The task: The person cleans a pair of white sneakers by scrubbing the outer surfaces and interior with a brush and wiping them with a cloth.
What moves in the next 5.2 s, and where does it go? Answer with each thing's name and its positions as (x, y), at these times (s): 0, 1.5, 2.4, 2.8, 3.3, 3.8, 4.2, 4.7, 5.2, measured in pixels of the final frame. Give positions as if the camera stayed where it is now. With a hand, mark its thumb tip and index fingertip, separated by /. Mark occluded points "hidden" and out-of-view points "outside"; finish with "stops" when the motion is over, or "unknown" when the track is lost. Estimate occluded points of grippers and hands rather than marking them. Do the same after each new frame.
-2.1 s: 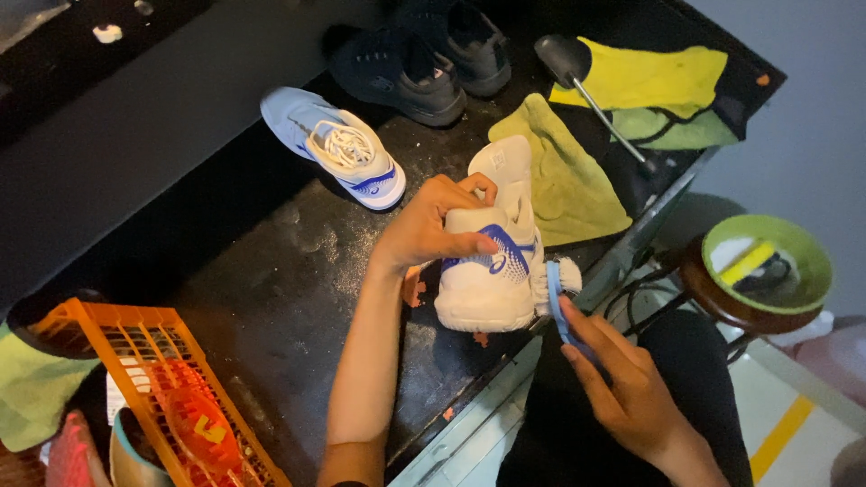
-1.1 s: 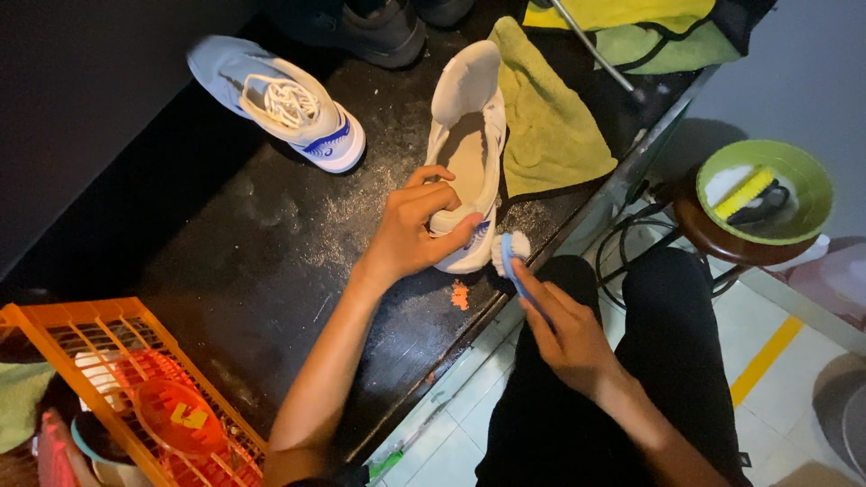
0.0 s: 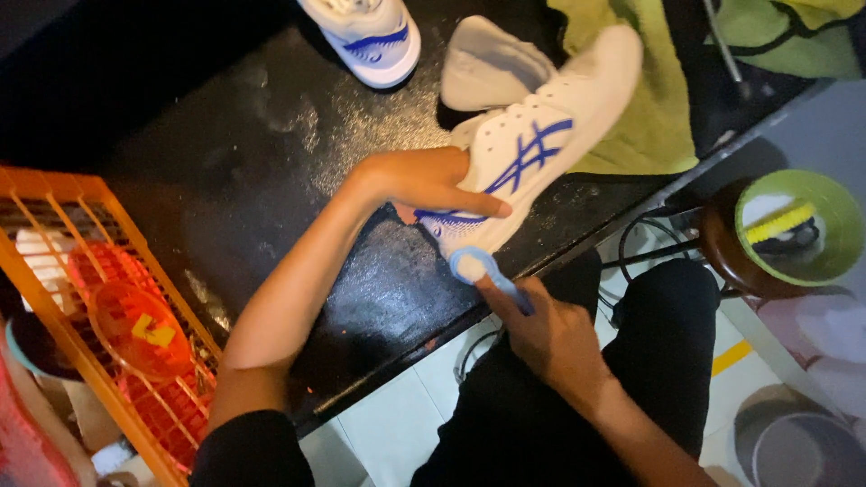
white and blue sneaker without laces: (530, 146) (514, 132) (550, 117) (555, 111) (561, 74) (556, 87) (564, 99) (525, 79) (543, 68)
blue scrub brush with white bristles: (480, 271) (592, 252) (607, 285) (624, 247) (611, 256) (581, 281) (598, 253) (557, 287) (593, 259)
left hand: (505, 209)/(454, 212) (521, 98)/(536, 97) (603, 188)/(603, 199) (616, 214)/(613, 176) (609, 204)/(603, 153) (580, 227)/(540, 250) (578, 244)/(539, 268) (566, 222)/(539, 246) (570, 214)/(539, 245)
right hand: (516, 315)/(486, 278) (579, 303)/(580, 284) (617, 350)/(616, 296) (612, 319)/(626, 269) (597, 327)/(613, 275) (582, 337)/(586, 286) (585, 329)/(596, 275) (573, 345)/(570, 288) (589, 325)/(593, 271)

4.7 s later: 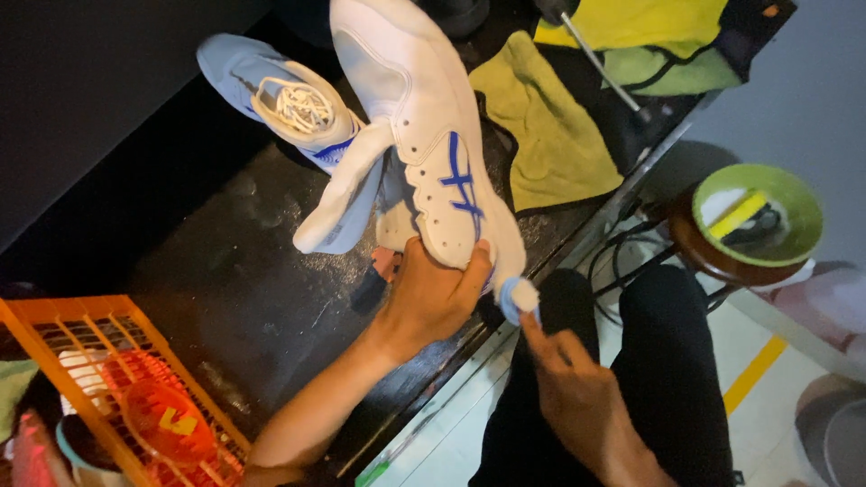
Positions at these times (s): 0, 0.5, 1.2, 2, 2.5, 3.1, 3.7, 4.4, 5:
white and blue sneaker without laces: (433, 152) (443, 142) (465, 172) (491, 193) (465, 185) (473, 229) (465, 227) (462, 221) (465, 233)
blue scrub brush with white bristles: (521, 306) (537, 274) (534, 260) (546, 210) (539, 342) (583, 329) (591, 284) (582, 247) (532, 273)
left hand: (493, 249)/(483, 273) (496, 242)/(480, 272) (506, 261)/(501, 275) (522, 287)/(501, 286) (467, 218)/(478, 201) (462, 216)/(484, 214) (451, 207)/(493, 208) (521, 263)/(517, 255) (470, 248)/(465, 259)
right hand: (549, 355)/(530, 304) (551, 332)/(536, 284) (545, 327)/(536, 278) (558, 295)/(554, 232) (562, 394)/(547, 344) (566, 365)/(583, 341) (559, 326)/(585, 286) (564, 299)/(587, 261) (524, 312)/(527, 282)

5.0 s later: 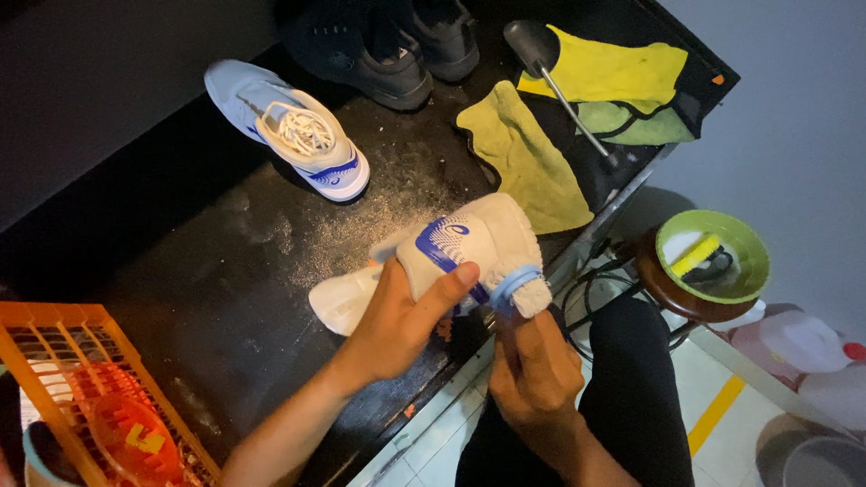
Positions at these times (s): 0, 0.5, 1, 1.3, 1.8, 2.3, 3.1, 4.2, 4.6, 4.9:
white and blue sneaker without laces: (460, 252) (444, 254) (435, 255) (439, 252) (445, 255) (451, 261) (451, 269) (439, 263) (401, 245) (405, 253)
blue scrub brush with white bristles: (516, 295) (512, 293) (502, 303) (525, 261) (495, 308) (491, 328) (528, 311) (530, 382) (540, 305) (569, 262)
left hand: (465, 264)/(458, 277) (445, 255)/(448, 244) (429, 229)/(450, 223) (438, 234)/(460, 222) (439, 236)/(461, 233) (454, 248)/(465, 246) (447, 253)/(464, 247) (469, 302)/(441, 304) (472, 304)/(416, 303) (493, 308)/(454, 286)
right hand: (507, 331)/(511, 302) (504, 334)/(506, 305) (502, 336)/(500, 319) (512, 319)/(518, 288) (499, 345)/(492, 335) (507, 368)/(500, 343) (516, 349)/(527, 318) (546, 409)/(538, 392) (579, 338)/(559, 305) (571, 315)/(579, 269)

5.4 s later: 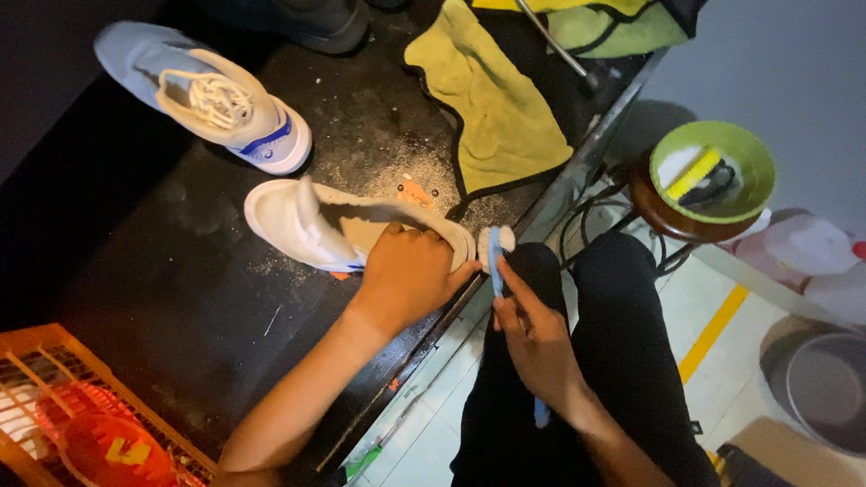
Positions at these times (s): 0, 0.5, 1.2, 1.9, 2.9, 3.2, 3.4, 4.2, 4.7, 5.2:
white and blue sneaker without laces: (360, 230) (357, 252) (361, 247) (362, 249) (377, 255) (366, 249) (368, 250) (312, 266) (293, 271) (300, 257)
blue scrub brush with white bristles: (497, 257) (484, 259) (472, 214) (481, 228) (475, 190) (432, 277) (465, 241) (527, 116) (665, 11) (677, 83)
olive green cloth with black trim: (492, 103) (492, 103) (492, 103) (492, 103) (492, 103) (492, 103) (492, 103) (492, 103) (542, 123) (544, 257)
left hand: (479, 268)/(439, 259) (464, 261)/(437, 252) (457, 266)/(434, 260) (474, 256)/(439, 257) (460, 196)/(436, 231) (454, 197)/(421, 227) (451, 200)/(432, 231) (304, 218)/(356, 226) (241, 183)/(305, 188) (240, 173)/(300, 169)
right hand: (502, 305)/(501, 259) (493, 286)/(480, 252) (494, 262)/(479, 227) (492, 297)/(482, 260) (465, 254)/(474, 217) (435, 327)/(438, 292) (463, 284)/(463, 250) (526, 167)/(536, 150) (600, 68)/(606, 44) (580, 211)/(574, 163)

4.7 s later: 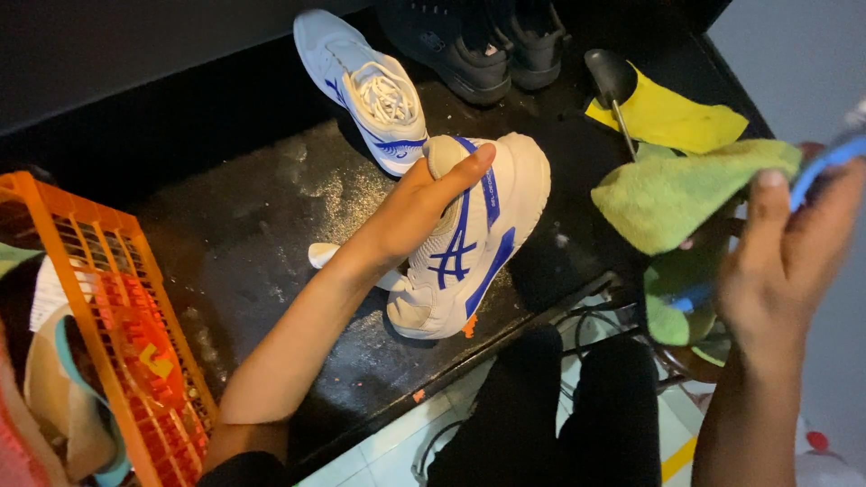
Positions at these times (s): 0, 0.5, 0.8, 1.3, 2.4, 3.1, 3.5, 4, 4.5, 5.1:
white and blue sneaker without laces: (467, 237) (469, 229) (506, 227) (495, 268) (524, 290) (512, 263) (522, 265) (519, 251) (514, 249) (493, 231)
blue scrub brush with white bristles: (836, 156) (849, 199) (609, 210) (677, 161) outside (651, 155) (656, 245) (659, 285) (602, 277) (538, 293)
olive green cloth with black trim: (683, 203) (653, 305) (515, 289) (595, 316) (613, 118) (583, 209) stops
left hand: (485, 153)/(499, 178) (480, 146)/(494, 164) (532, 199)/(523, 229) (603, 334)/(563, 310) (574, 374)/(571, 349) (581, 351)/(546, 320) (598, 359)/(543, 328) (586, 258)/(516, 294) (523, 269)/(498, 271) (474, 228)/(468, 234)
right hand: (771, 176)/(777, 163) (729, 268)/(734, 232) (556, 258)/(572, 240) (622, 242)/(626, 233) (649, 39)/(661, 43) (613, 203)/(590, 198) (615, 271)/(592, 253) (611, 293)/(591, 271) (568, 302)/(550, 277) (539, 329)/(526, 338)

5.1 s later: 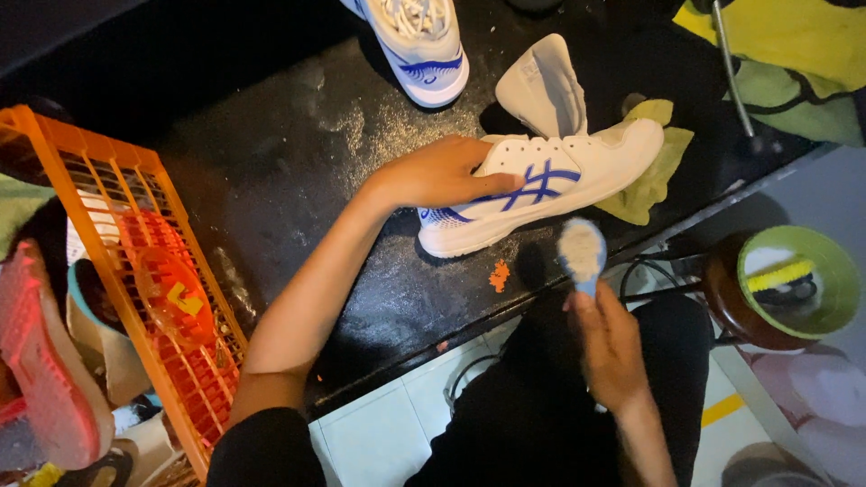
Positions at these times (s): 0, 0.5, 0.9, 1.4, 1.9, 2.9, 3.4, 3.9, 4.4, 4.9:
white and blue sneaker without laces: (536, 183) (534, 182) (541, 180) (551, 179) (552, 179) (547, 175) (553, 177) (559, 190) (559, 181) (554, 176)
blue scrub brush with white bristles: (583, 257) (561, 224) (577, 215) (565, 219) (483, 260) (610, 197) (568, 218) (484, 268) (524, 253) (566, 222)
left hand: (513, 179)/(506, 184) (523, 178)/(484, 191) (530, 164)/(487, 187) (539, 159)/(493, 179) (538, 162)/(493, 181) (529, 158)/(489, 182) (536, 160)/(493, 184) (541, 175)/(495, 197) (542, 181)/(495, 207) (538, 172)/(499, 200)
right hand: (579, 298)/(563, 305) (560, 259)/(542, 281) (579, 246)/(562, 274) (569, 247)/(554, 277) (510, 280)/(497, 305) (605, 231)/(591, 261) (558, 259)/(551, 285) (509, 279)/(497, 302) (544, 274)/(534, 300) (557, 256)/(538, 285)

